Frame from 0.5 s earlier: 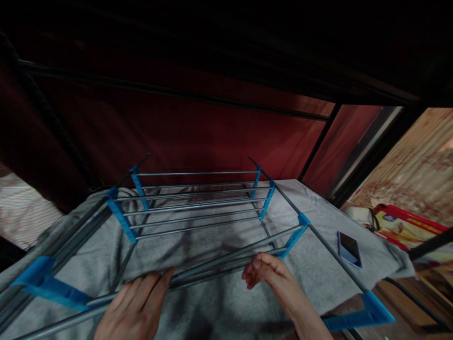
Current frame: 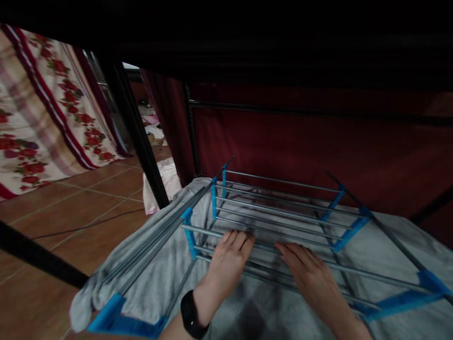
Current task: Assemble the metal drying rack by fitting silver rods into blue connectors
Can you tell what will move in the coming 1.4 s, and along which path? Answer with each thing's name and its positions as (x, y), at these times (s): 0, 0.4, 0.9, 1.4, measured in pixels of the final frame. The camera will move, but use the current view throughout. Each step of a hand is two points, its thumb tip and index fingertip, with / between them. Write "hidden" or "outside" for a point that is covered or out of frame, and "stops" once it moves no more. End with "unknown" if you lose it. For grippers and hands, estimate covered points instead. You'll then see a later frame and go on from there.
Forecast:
metal rack with blue connectors: (280, 231) (280, 231) (270, 227) (271, 224)
left hand: (242, 247)/(257, 239) (190, 240)/(185, 239) (186, 223)/(188, 211) (191, 225)/(187, 214)
right hand: (289, 261)/(275, 247) (299, 258)/(277, 246) (303, 262)/(277, 246) (305, 261)/(277, 243)

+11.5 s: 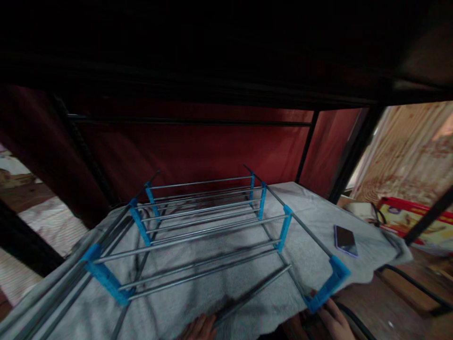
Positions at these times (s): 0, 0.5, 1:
silver metal rod: hidden (216, 312) (225, 310)
right hand: (319, 307)/(316, 298) (318, 310)/(319, 301) (290, 294)/(291, 283)

